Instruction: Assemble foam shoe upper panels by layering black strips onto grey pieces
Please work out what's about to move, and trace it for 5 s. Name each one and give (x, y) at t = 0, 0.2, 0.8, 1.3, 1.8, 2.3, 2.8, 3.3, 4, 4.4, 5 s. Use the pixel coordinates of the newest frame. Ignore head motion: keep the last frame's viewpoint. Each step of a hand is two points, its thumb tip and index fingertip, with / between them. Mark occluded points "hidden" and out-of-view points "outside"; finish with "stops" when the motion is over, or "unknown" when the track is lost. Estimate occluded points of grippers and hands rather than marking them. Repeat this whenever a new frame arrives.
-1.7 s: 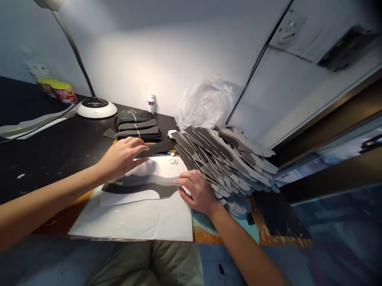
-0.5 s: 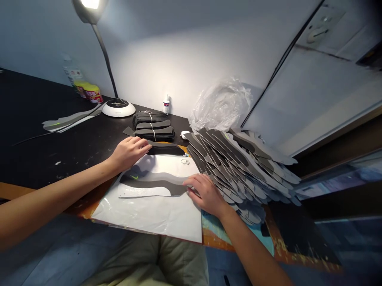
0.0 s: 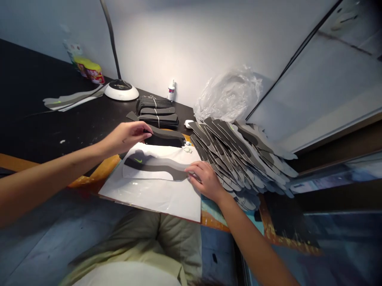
grey shoe panel with green logo: (162, 166) (158, 167) (155, 165) (153, 165) (152, 165) (152, 165) (152, 164) (152, 165) (151, 164) (151, 164) (155, 164)
black foam strip: (164, 133) (158, 153) (145, 172) stops
left hand: (152, 137)/(150, 137) (148, 146)/(145, 145) (134, 165)/(135, 164) (131, 169)/(135, 164) (131, 170)/(134, 166) (130, 170)/(134, 165) (131, 167)/(134, 166) (132, 167)/(134, 167) (128, 164)/(134, 164) (127, 164)/(132, 165) (110, 179)/(119, 159)
right hand: (191, 175)/(185, 174) (185, 159)/(176, 154) (152, 171)/(153, 171) (152, 173)/(151, 174) stops

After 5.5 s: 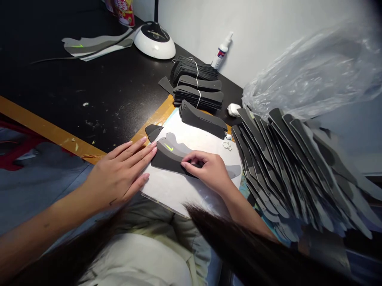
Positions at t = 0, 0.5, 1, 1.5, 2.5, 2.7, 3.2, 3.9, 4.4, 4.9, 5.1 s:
grey shoe panel with green logo: (187, 155) (187, 154) (188, 156) (187, 157) (193, 158) stops
black foam strip: (175, 164) (177, 164) (178, 166) (178, 167) (186, 168) stops
left hand: (148, 174)/(160, 148) (157, 195)/(166, 158) (153, 204)/(165, 159) (164, 219)/(173, 163) (174, 217)/(184, 165) (174, 217)/(185, 165) (182, 219)/(196, 167) stops
right hand: (182, 163)/(181, 164) (182, 163)/(181, 163) (182, 165)/(182, 165) (182, 164)/(184, 165) (190, 166)/(194, 165) (191, 166)/(197, 167) (192, 165)/(198, 166) (197, 167)/(200, 168) (196, 165)/(196, 167) (200, 175)/(198, 166) (201, 177)/(199, 167)

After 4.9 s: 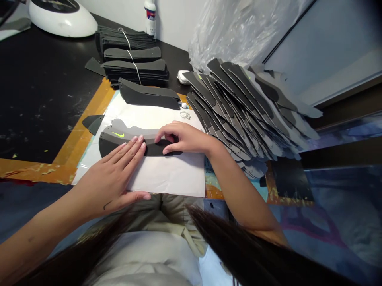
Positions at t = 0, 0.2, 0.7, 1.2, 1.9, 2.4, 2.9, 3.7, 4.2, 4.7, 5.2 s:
grey shoe panel with green logo: (147, 136) (147, 136) (144, 136) (140, 144) (140, 145) (140, 146) (142, 145) (143, 145) stops
black foam strip: (143, 149) (144, 149) (140, 150) (135, 162) (137, 163) (137, 164) (138, 162) (138, 160) stops
left hand: (150, 196)/(147, 145) (150, 196)/(147, 145) (109, 167)/(122, 146) (118, 172)/(124, 161) (118, 173)/(130, 161) (108, 176)/(130, 165) (123, 189)/(136, 165) (157, 199)/(143, 162) (162, 200)/(143, 162) (160, 194)/(144, 161) (159, 191)/(149, 156)
right hand: (161, 152)/(157, 144) (164, 154)/(159, 145) (160, 157)/(156, 145) (151, 159)/(143, 155) (139, 153)/(151, 163) (140, 155)/(157, 163) (142, 156)/(157, 159) (143, 155)/(152, 157) (145, 152)/(157, 154) (149, 150)/(163, 152) (148, 148)/(162, 151)

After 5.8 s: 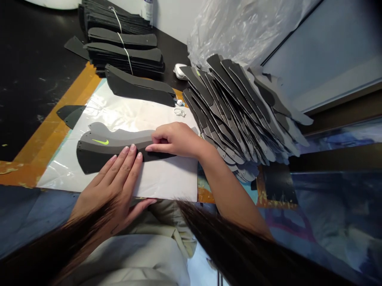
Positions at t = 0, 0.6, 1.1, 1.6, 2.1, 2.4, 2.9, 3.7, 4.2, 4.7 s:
grey shoe panel with green logo: (134, 139) (135, 138) (135, 138) (136, 138) (138, 138) (138, 140) (138, 143) (133, 139) (140, 133) (297, 39)
black foam strip: (127, 156) (126, 156) (127, 157) (129, 157) (130, 157) (131, 159) (132, 159) (126, 156) (129, 144) (271, 60)
left hand: (153, 196)/(142, 155) (153, 197)/(143, 155) (160, 203)/(150, 153) (164, 208)/(157, 151) (162, 211)/(170, 154) (164, 216)/(169, 154) (116, 175)/(132, 145) (77, 158)/(80, 136) unknown
right hand: (147, 148)/(164, 149) (145, 149)/(163, 149) (154, 147)/(158, 140) (166, 141)/(161, 125) (166, 142)/(161, 128) (165, 142)/(158, 130) (161, 143)/(156, 134) (146, 158)/(151, 145) (140, 160)/(149, 139) (297, 78)/(287, 66)

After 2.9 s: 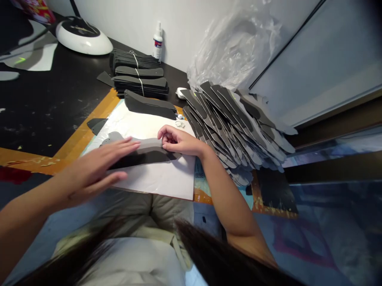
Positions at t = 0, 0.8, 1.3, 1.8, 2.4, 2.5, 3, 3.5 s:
grey shoe panel with green logo: (145, 146) (141, 144) (147, 140) (258, 73) (242, 99) (237, 104) (232, 119) (229, 120)
black foam strip: (139, 159) (134, 158) (137, 148) (242, 86) (232, 104) (227, 108) (219, 118) (215, 120)
smaller stack of grey and black panels: (261, 122) (261, 122) (261, 122) (261, 122) (261, 122) (261, 122) (255, 118) (258, 113)
left hand: (127, 169)/(140, 148) (98, 155)/(101, 140) unknown
right hand: (163, 147)/(159, 140) (150, 160)/(155, 149) (145, 162)/(154, 144) (261, 98)/(255, 90) (241, 114)/(236, 103) (250, 113)/(244, 103) (246, 145)/(253, 119) (246, 148)/(264, 117)

